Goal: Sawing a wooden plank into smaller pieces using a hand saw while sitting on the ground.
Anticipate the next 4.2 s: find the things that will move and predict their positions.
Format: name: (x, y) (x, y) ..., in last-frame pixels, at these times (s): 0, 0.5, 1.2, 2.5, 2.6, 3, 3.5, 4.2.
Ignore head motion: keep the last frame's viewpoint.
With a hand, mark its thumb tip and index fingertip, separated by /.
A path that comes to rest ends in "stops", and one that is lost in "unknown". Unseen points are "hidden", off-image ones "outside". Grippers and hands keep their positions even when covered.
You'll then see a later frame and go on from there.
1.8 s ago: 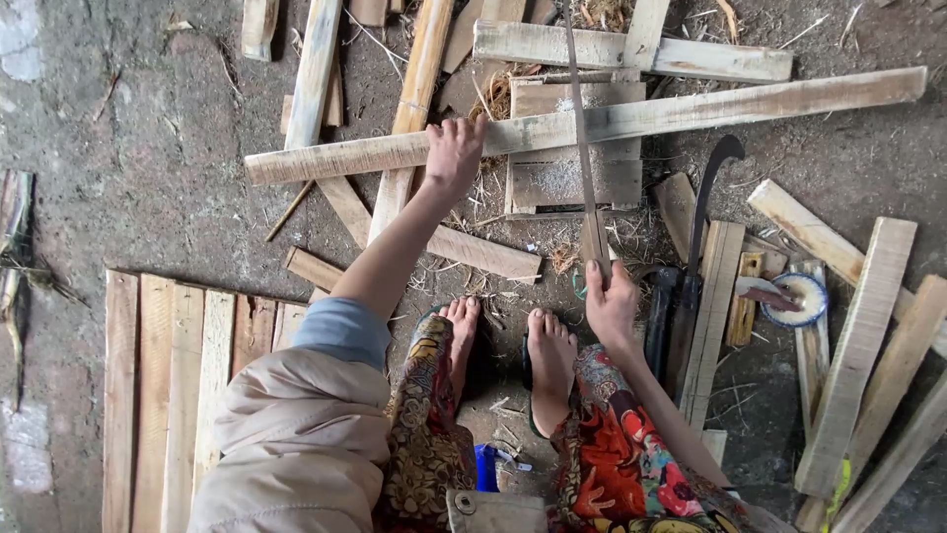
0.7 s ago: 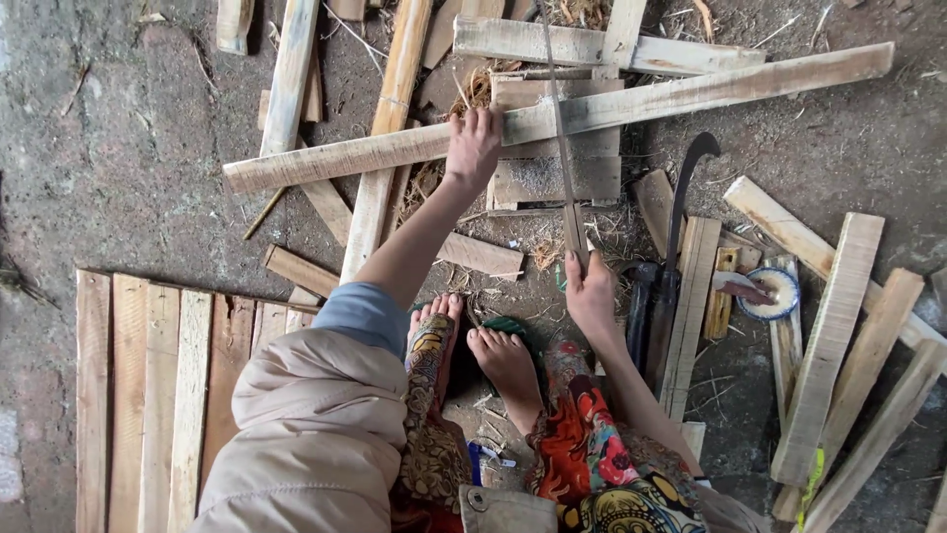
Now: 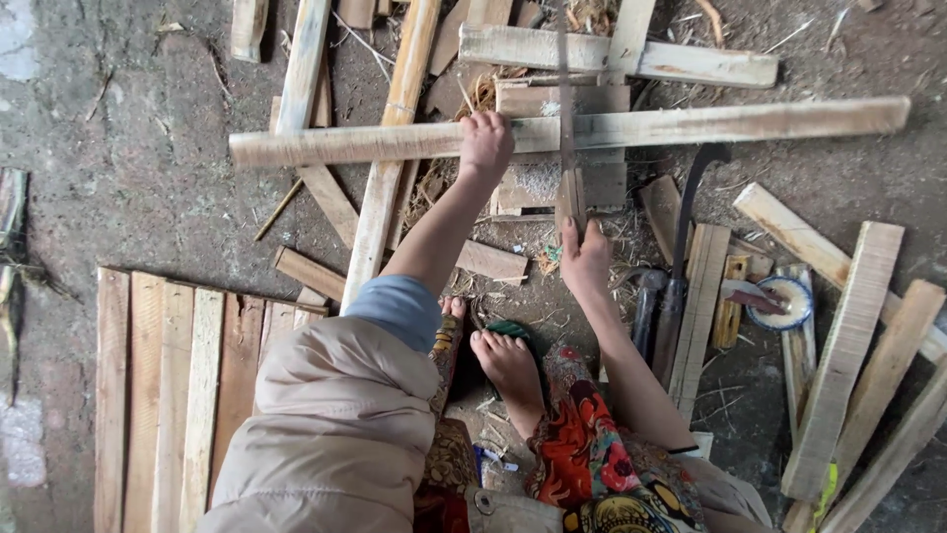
hand saw with wooden handle: (567, 126) (560, 128) (566, 182) (565, 142) (567, 171) (566, 137) (564, 137) (570, 179)
left hand: (502, 137)/(496, 121) (497, 131)/(498, 112) (504, 132)/(502, 115) (498, 134)/(507, 108) (499, 139)/(506, 110) (504, 150)/(509, 101) (502, 139)/(509, 106) (514, 159)/(504, 113)
right hand: (562, 220)/(565, 244) (551, 218)/(557, 240) (557, 279)/(564, 297) (560, 234)/(560, 253) (557, 270)/(570, 283) (568, 229)/(565, 243) (556, 231)/(566, 249) (562, 280)/(573, 293)

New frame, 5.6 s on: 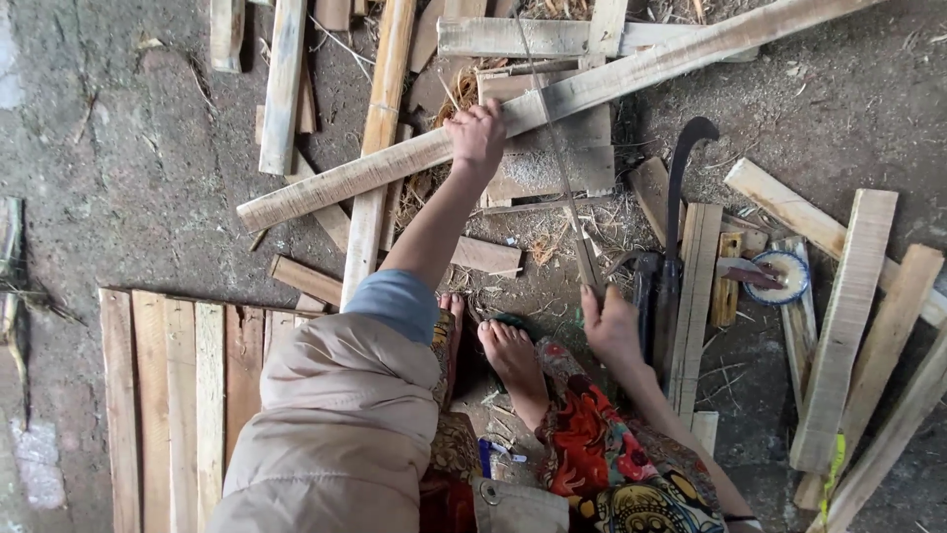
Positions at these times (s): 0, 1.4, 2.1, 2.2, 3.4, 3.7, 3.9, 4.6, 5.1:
hand saw with wooden handle: (570, 195) (555, 171) (544, 115) (544, 115) (549, 134) (559, 197) (552, 161) (547, 130) (545, 119)
long wooden plank: (570, 95) (563, 111) stops
left hand: (488, 123)/(484, 114) (491, 125)/(488, 117) (494, 121)/(493, 115) (492, 122)/(493, 116) (491, 151)/(495, 116) (489, 141)/(496, 114) (489, 141)/(498, 115) (487, 150)/(495, 119) (487, 152)/(492, 116)
right hand: (571, 296)/(584, 314) (554, 271)/(565, 291) (541, 208)/(549, 228) (549, 206)/(554, 227) (548, 226)/(553, 246) (563, 294)/(569, 311) (551, 256)/(555, 276) (544, 222)/(547, 242) (547, 209)/(547, 231)

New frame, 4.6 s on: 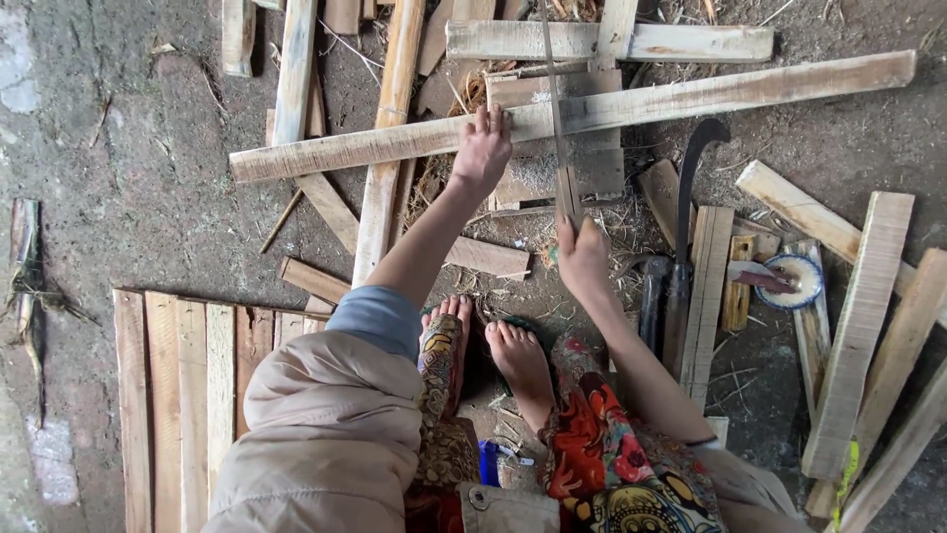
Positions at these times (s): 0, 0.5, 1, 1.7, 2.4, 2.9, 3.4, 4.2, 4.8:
hand saw with wooden handle: (559, 130) (558, 119) (557, 110) (612, 166) (611, 162) (611, 164) (609, 163) (572, 183) (570, 186)
short flat wood slat: (478, 256) (478, 256) (478, 256) (478, 256) (494, 243) (502, 129) stops
left hand: (498, 150)/(507, 119) (498, 152)/(503, 116) (495, 152)/(508, 120) (476, 177)/(488, 157) (473, 261)/(470, 235) (476, 168)/(473, 125) (478, 160)/(477, 118) (490, 160)/(490, 119) (492, 156)/(490, 118)
right hand: (556, 223)/(558, 243) (559, 211)/(559, 233) (554, 204)/(566, 227) (595, 280)/(611, 282) (592, 276)/(610, 280) (595, 273)/(614, 279) (589, 274)/(606, 282) (569, 281)/(578, 298) (568, 286)/(576, 303)

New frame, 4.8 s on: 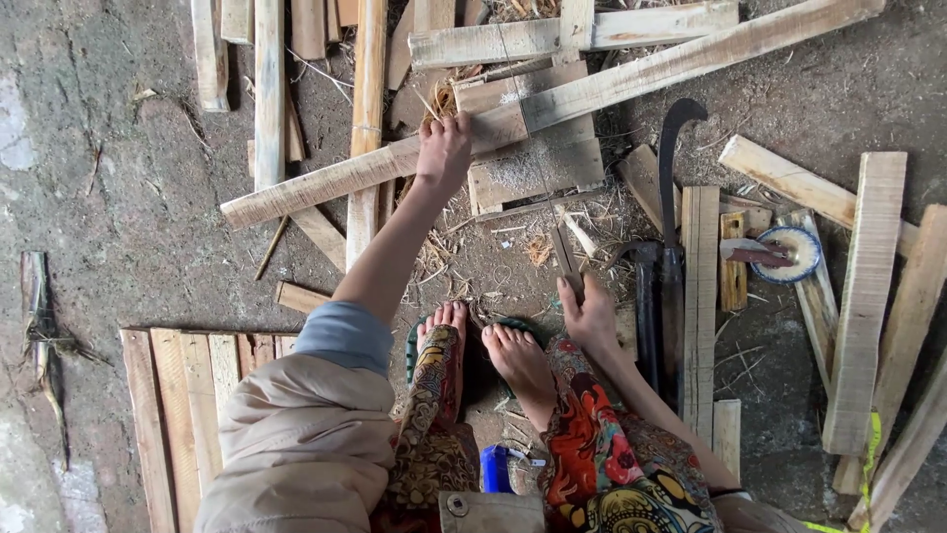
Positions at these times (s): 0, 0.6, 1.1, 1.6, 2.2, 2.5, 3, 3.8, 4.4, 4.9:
hand saw with wooden handle: (545, 181) (542, 182) (545, 191) (550, 198) (546, 187) (525, 126) (527, 138) (535, 155) (519, 116) (523, 126)
left hand: (469, 159)/(460, 123) (462, 134)/(457, 124) (462, 135)/(460, 127) (466, 138)/(462, 125) (477, 150)/(460, 123) (465, 140)/(460, 122) (463, 143)/(461, 125) (462, 135)/(462, 111) (461, 140)/(462, 117) (465, 146)/(461, 118)
right hand: (553, 281)/(564, 297) (555, 285)/(569, 305) (560, 289)/(571, 302) (554, 317)/(581, 311) (554, 284)/(572, 297) (535, 224)/(547, 238) (537, 233)/(552, 250) (541, 259)/(554, 276) (526, 206)/(531, 225) (532, 215)/(535, 237)

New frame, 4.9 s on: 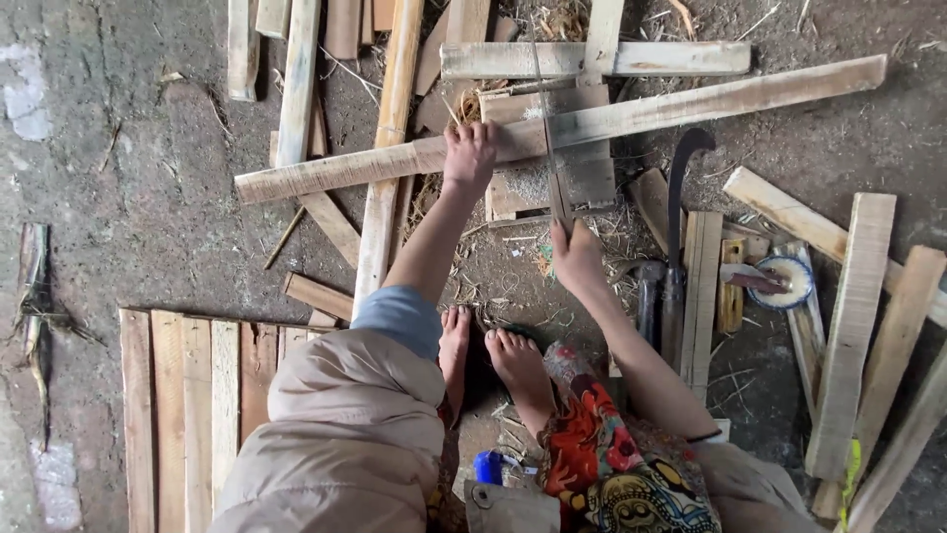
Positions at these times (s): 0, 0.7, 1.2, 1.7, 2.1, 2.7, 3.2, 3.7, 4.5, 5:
hand saw with wooden handle: (549, 141) (562, 204) (561, 208) (561, 207) (551, 154) (558, 197) (556, 184) (556, 180) (565, 184) (562, 193)
right hand: (550, 227)/(551, 248) (561, 302)/(568, 315) (557, 312)/(569, 327) (570, 306)/(569, 313) (546, 242)/(549, 263) (559, 295)/(574, 305) (552, 283)/(564, 293) (552, 280)/(564, 292) (587, 282)/(588, 302) (580, 301)/(582, 315)

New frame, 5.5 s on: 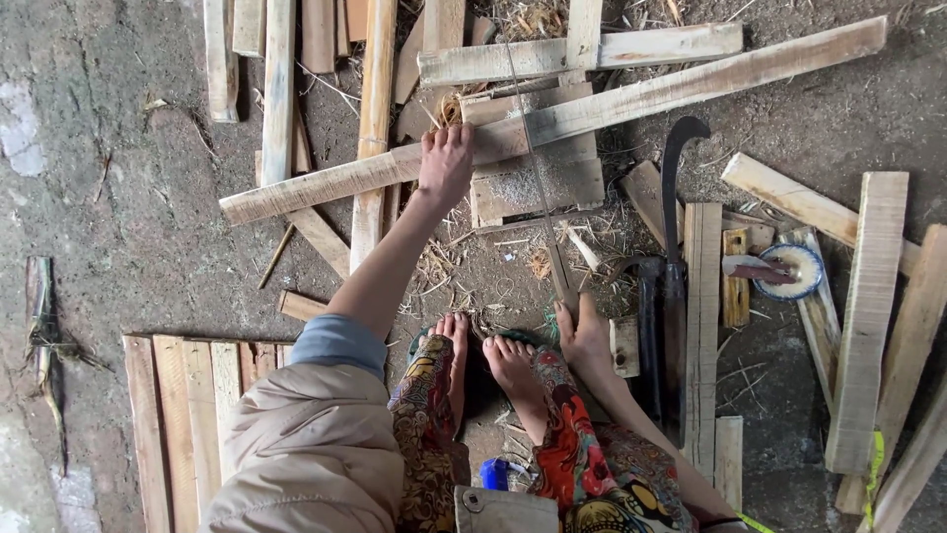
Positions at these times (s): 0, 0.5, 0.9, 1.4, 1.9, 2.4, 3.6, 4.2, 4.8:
hand saw with wooden handle: (545, 204) (529, 152) (538, 194) (531, 132) (550, 95) (548, 190) (551, 215) (535, 162) (530, 146)
long wooden plank: (552, 124) (548, 125) (542, 129) (551, 144) (550, 132) (553, 130) stops
left hand: (467, 173)/(466, 131) (464, 150)/(467, 134) (463, 146)/(466, 136) (473, 146)/(473, 134) (475, 161)/(466, 128) (469, 168)/(468, 144) (476, 174)/(479, 140) (475, 162)/(479, 145) (483, 175)/(480, 144)
right hand: (560, 308)/(571, 290) (540, 241)/(539, 250) (550, 299)/(557, 303) (531, 231)/(531, 243) (573, 193)/(565, 199) (561, 297)/(566, 300) (570, 311)/(580, 300) (549, 246)/(551, 264) (541, 229)/(544, 246)

